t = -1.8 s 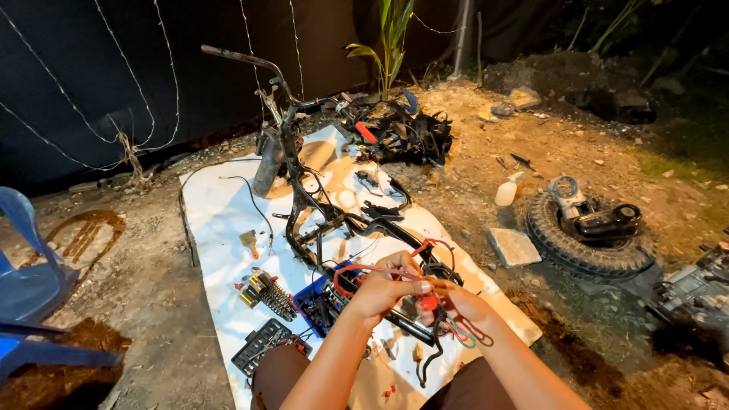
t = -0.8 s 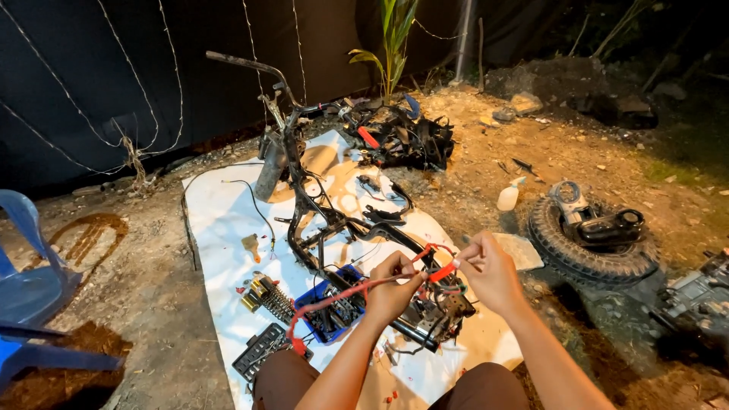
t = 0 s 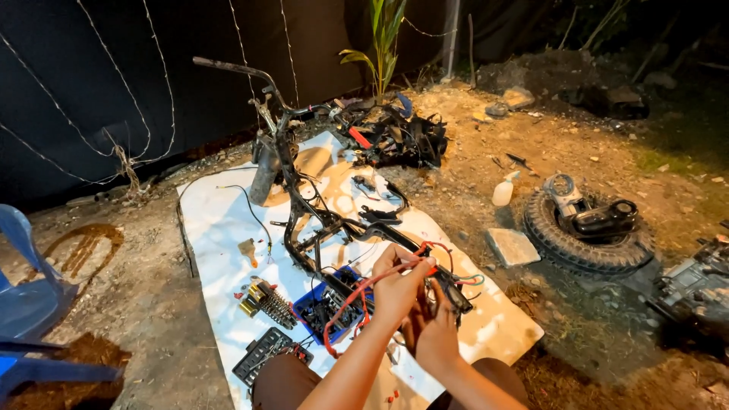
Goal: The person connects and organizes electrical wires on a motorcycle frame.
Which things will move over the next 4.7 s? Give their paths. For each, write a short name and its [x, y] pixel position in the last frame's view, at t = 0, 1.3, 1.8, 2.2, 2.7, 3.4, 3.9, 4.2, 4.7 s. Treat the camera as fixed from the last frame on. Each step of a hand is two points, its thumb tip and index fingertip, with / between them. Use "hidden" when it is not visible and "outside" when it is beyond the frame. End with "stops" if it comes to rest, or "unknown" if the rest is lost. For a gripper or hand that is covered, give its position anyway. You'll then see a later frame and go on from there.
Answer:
red and black wiring harness: [396, 271] [390, 275] [385, 274] [383, 278] [379, 257] [391, 256] [386, 255] [384, 257] [394, 271]
strip of red tape: [432, 270] [427, 306] [426, 289] [429, 272] [410, 256] [411, 261] [411, 264] [414, 266] [424, 293]
left hand: [431, 260]/[415, 264] [424, 288]/[409, 280] [417, 288]/[404, 283] [410, 287]/[402, 277] [405, 245]/[400, 249] [421, 245]/[413, 253] [407, 248]/[402, 251] [407, 251]/[406, 251] [420, 277]/[417, 276]
right hand: [408, 321]/[411, 297] [419, 297]/[417, 317] [429, 271]/[424, 277] [436, 253]/[436, 247] [422, 253]/[427, 249] [409, 270]/[409, 254] [395, 326]/[398, 297] [383, 372]/[379, 351] [436, 275]/[426, 286]

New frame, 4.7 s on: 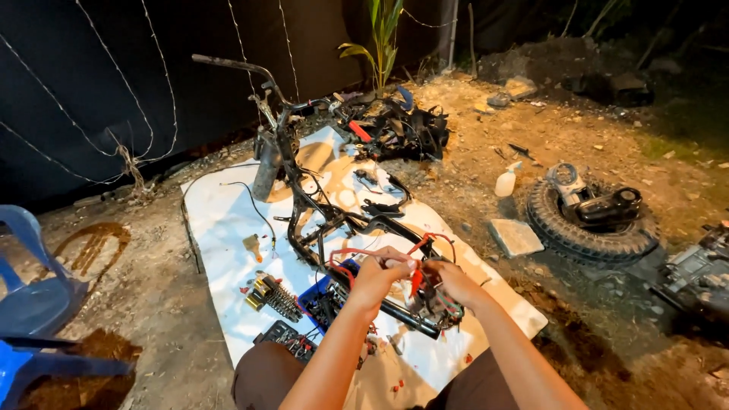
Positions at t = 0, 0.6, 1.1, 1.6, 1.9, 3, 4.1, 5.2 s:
red and black wiring harness: [387, 260] [388, 258] [381, 255] [368, 262] [369, 249] [379, 259] stops
strip of red tape: [416, 280] [415, 290] [410, 262] [422, 262] [401, 266] hidden hidden hidden
left hand: [412, 264]/[409, 263] [415, 265]/[410, 265] [408, 260]/[403, 261] [394, 268]/[389, 271] [399, 253]/[394, 256] [404, 252]/[398, 258] [399, 249]/[397, 255] [399, 249]/[395, 257]
right hand: [430, 263]/[421, 274] [415, 308]/[399, 313] [429, 289]/[419, 277] [443, 250]/[440, 254] [420, 272]/[420, 268] [384, 300]/[386, 274] [379, 316]/[382, 285] [377, 319]/[380, 287]

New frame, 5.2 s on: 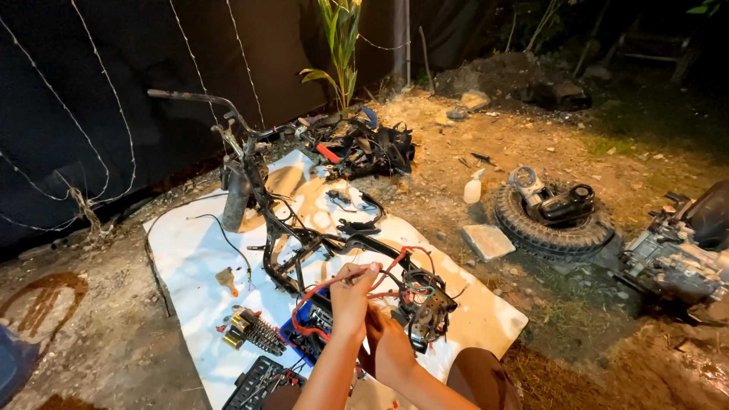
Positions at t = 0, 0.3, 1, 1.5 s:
right hand: [358, 343]/[358, 308] [357, 350]/[356, 310] [357, 351]/[357, 312] [367, 343]/[393, 310]

